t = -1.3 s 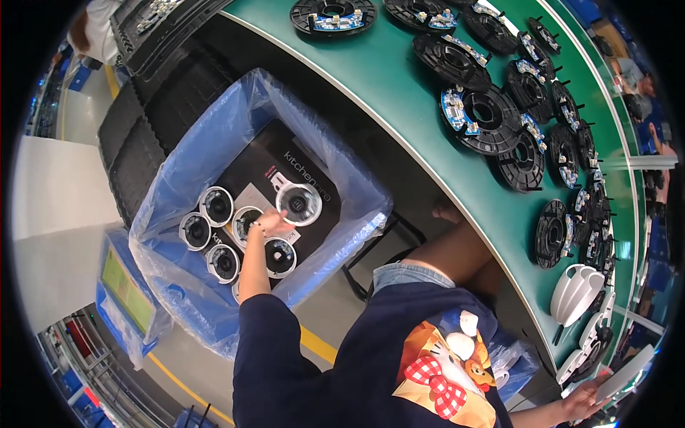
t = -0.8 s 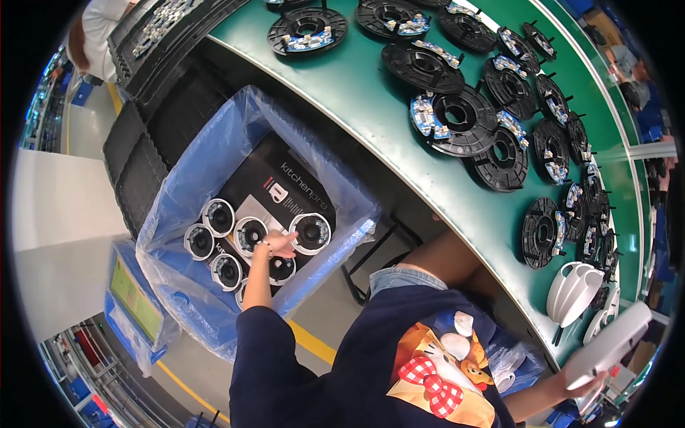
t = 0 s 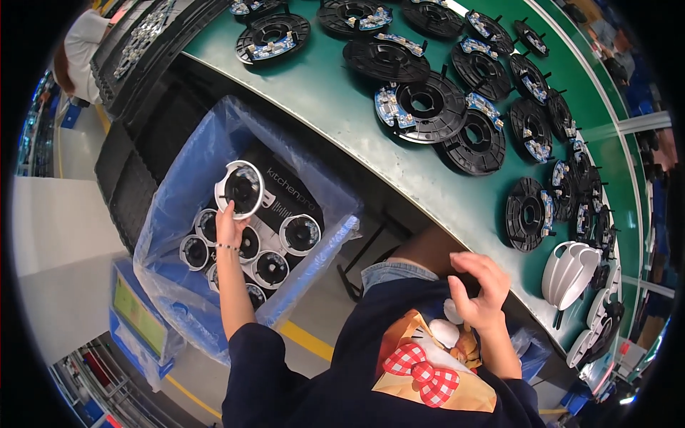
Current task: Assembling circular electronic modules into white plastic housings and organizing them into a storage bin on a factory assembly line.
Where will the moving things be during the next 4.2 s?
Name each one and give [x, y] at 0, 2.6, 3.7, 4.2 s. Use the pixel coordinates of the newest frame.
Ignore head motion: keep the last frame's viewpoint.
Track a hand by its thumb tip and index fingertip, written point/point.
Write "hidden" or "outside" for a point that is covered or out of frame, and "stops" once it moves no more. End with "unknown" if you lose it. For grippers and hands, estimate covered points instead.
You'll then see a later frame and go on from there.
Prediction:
white housing with black module: hidden [577, 348] [577, 348] [563, 342]
black disc with blue circuit board: [531, 39] [531, 39] [603, 212] [562, 304]
right hand: [451, 277]/[458, 260] [589, 315]/[597, 314] [567, 363]/[570, 370] [563, 358]/[559, 358]

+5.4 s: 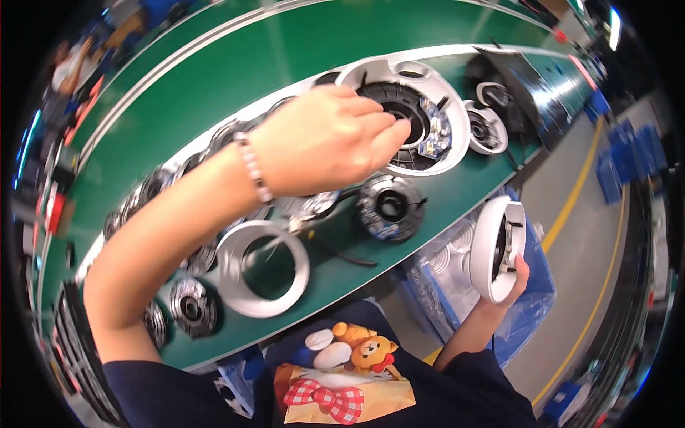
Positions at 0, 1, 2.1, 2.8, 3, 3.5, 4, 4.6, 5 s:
white housing with black module: hidden [217, 396] [217, 396] [217, 396] [217, 396] [232, 387] [225, 392] [230, 390] [230, 390]
white housing with black module: [498, 248] [271, 299] [294, 268] [289, 268] [293, 265] [297, 269] [293, 279] [208, 405] [220, 380]
white housing with black module: [407, 116] [198, 401] [207, 396] [214, 399] stops
left hand: [354, 151]/[388, 127] [213, 402]/[203, 399] [222, 395]/[219, 393] [232, 397]/[226, 409] [230, 396]/[222, 410] [258, 389]/[242, 382] [235, 393]/[223, 390] [203, 412]/[196, 396] [230, 390]/[219, 392]
right hand: [518, 257]/[504, 229] [256, 306]/[245, 283] [268, 286]/[264, 259] [256, 294]/[251, 264] [256, 294]/[254, 260] [264, 293]/[254, 275] [256, 305]/[247, 287] [245, 404]/[212, 369] [246, 351]/[223, 333]

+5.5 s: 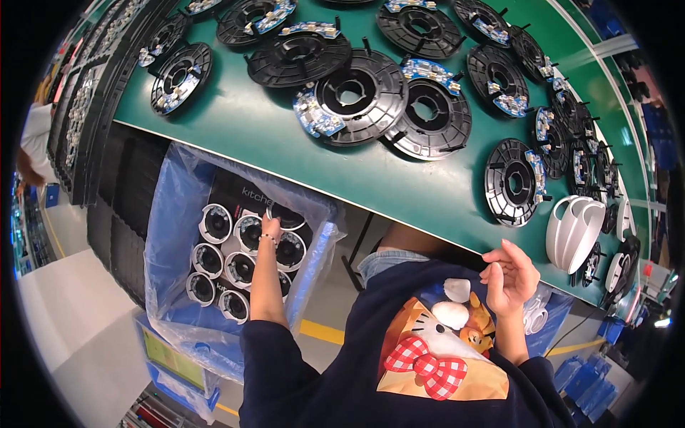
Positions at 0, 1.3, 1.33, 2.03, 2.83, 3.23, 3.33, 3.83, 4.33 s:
white housing with black module: hidden [606, 267] [603, 261] [598, 273] [227, 209] [246, 189] [248, 193] [242, 195] [253, 199]
left hand: [279, 218]/[276, 209] [240, 190]/[231, 188] [235, 193]/[227, 191] [497, 353]/[479, 225] [221, 218]/[213, 215] [241, 199]/[238, 201] [243, 202]/[244, 207] [251, 206]/[248, 207] [257, 213]/[259, 215]
right hand: [491, 262]/[501, 239] [610, 269]/[622, 269] [606, 269]/[618, 269] [591, 300]/[596, 292] [459, 283]/[457, 252] [465, 260]/[460, 249] [465, 263]/[459, 253] [468, 264]/[460, 256] [463, 266]/[457, 259]

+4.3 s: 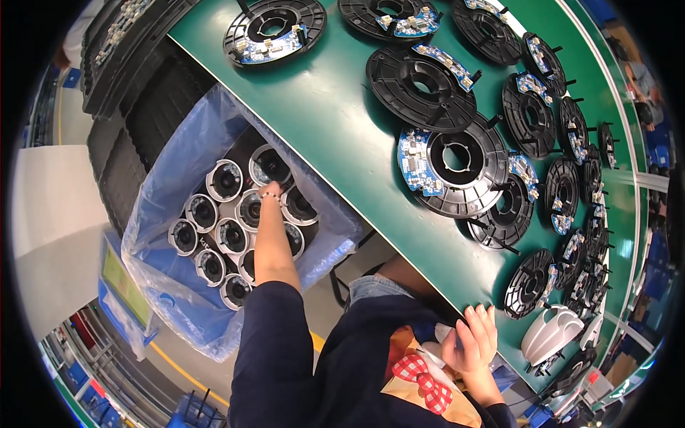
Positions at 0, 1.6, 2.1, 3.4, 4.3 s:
white housing with black module: [270, 165] hidden hidden [277, 181] [277, 181]
white housing with black module: [585, 323] [585, 323] [587, 318] [213, 171] [241, 159]
left hand: [269, 181]/[270, 183] [512, 130]/[511, 135] [595, 213]/[594, 216] [202, 184]/[199, 174] [251, 161]/[259, 160]
right hand: [457, 330]/[457, 324] [582, 342]/[597, 336] [575, 325]/[581, 321] [459, 328]/[468, 322] [465, 331]/[462, 331]

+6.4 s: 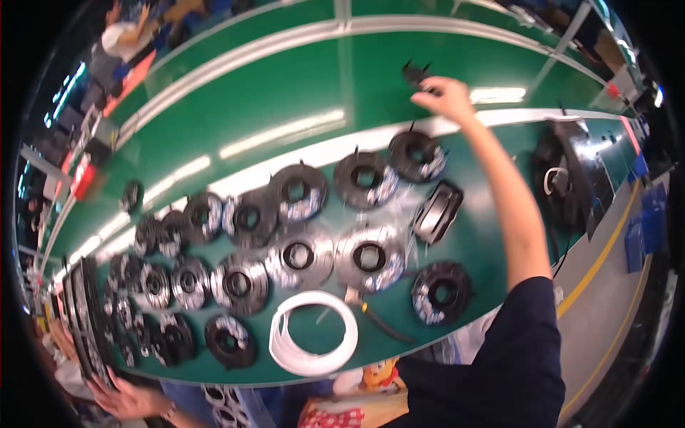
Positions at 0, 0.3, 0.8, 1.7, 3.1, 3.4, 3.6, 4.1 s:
black disc with blue circuit board: [420, 79] [480, 185] [480, 244] [465, 235] stops
black disc with blue circuit board: [132, 197] [132, 197] [132, 197] [161, 189] hidden hidden [182, 277] [247, 330]
small black rectangular tray: [438, 212] [438, 212] [438, 212] [444, 205] [514, 131] [510, 137] stops
left hand: [114, 377]/[97, 388] [135, 339]/[102, 345] [152, 193]/[132, 161] [142, 183]/[138, 177] unknown
right hand: [415, 102]/[423, 90] [484, 220]/[488, 189] [481, 265]/[482, 242] [419, 256]/[412, 243] [500, 150]/[504, 138] [589, 193]/[596, 195] [590, 218]/[582, 230] [623, 191]/[616, 189]

